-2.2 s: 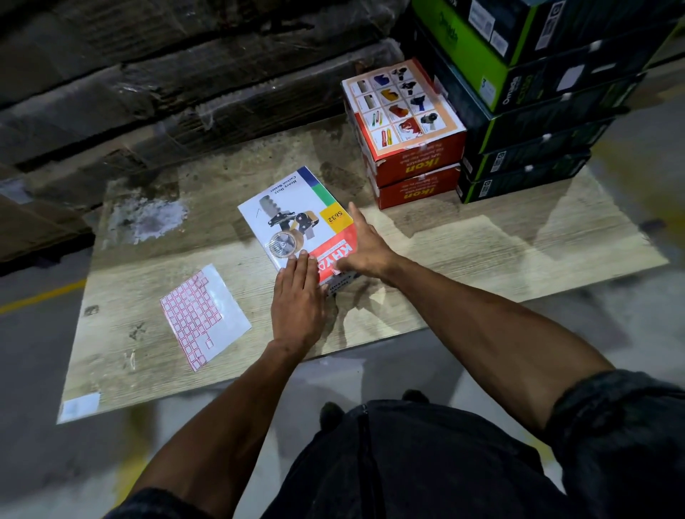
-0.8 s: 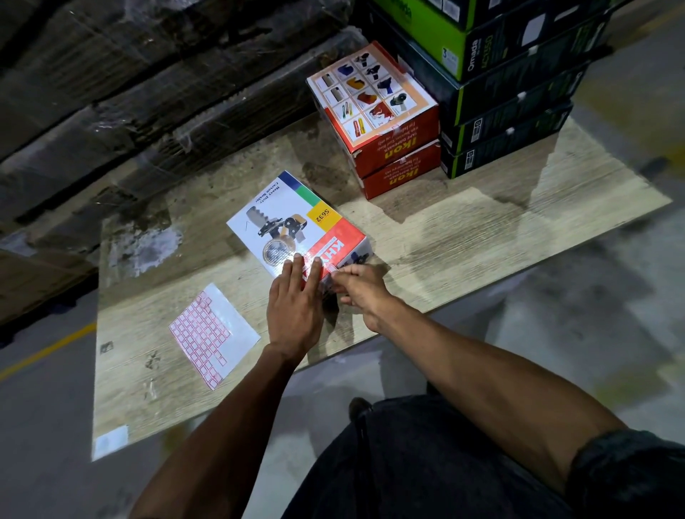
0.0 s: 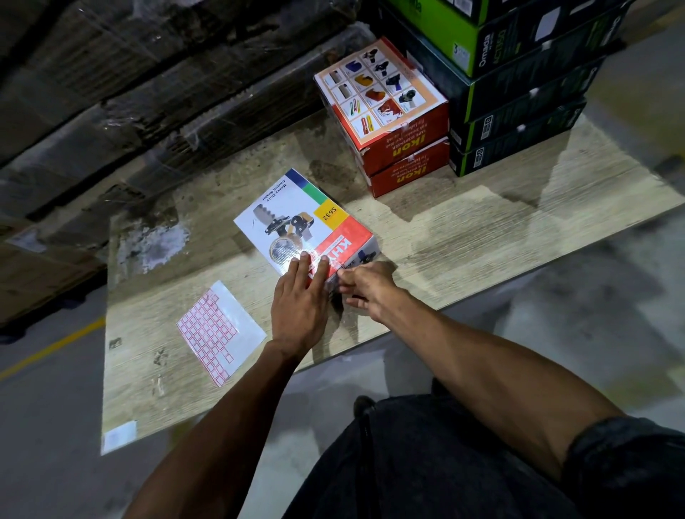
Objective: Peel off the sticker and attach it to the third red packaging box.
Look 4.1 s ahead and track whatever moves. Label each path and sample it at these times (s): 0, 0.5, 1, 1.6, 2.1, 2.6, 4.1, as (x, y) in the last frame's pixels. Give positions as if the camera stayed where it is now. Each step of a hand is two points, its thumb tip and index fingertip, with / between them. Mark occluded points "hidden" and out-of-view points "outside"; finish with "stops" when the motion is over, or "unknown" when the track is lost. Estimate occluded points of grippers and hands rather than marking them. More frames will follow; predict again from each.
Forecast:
white and red Khyati carton sealer box: (305, 227) (304, 228) (300, 229) (297, 227) (297, 226) (297, 228) (312, 248)
left hand: (327, 286)/(319, 263) (325, 286)/(319, 265) (323, 286)/(310, 263) (321, 287)/(311, 262) (322, 286)/(312, 262) (323, 286)/(311, 260) (296, 277)/(268, 275)
right hand: (337, 271)/(339, 271) (343, 269)/(366, 280) (337, 273)/(338, 218) (335, 272)/(337, 225) (337, 271)/(335, 230) (337, 271)/(336, 229) (339, 250)/(354, 232)

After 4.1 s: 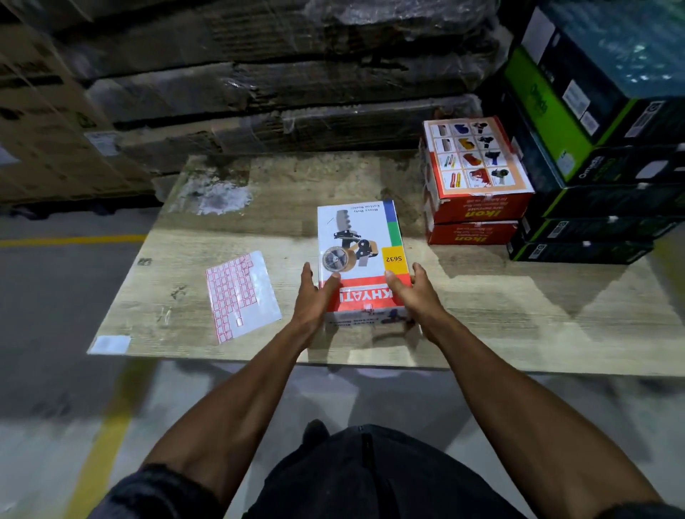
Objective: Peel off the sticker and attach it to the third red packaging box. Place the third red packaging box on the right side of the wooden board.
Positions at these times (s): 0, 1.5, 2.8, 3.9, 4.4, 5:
white and red Khyati carton sealer box: (363, 260) (443, 157) (475, 139) (467, 136) stops
white sheet of red-bordered stickers: (243, 295) (243, 295) (243, 295) (255, 296) stops
left hand: (338, 279)/(311, 265) (427, 131)/(420, 139) (445, 128)/(460, 142) (208, 290)/(200, 275) (217, 275)/(206, 268) (216, 270)/(203, 260)
right hand: (385, 273)/(402, 264) (480, 140)/(487, 126) (496, 177)/(508, 139) (266, 307)/(280, 296) (262, 313)/(275, 303) (263, 317)/(269, 297)

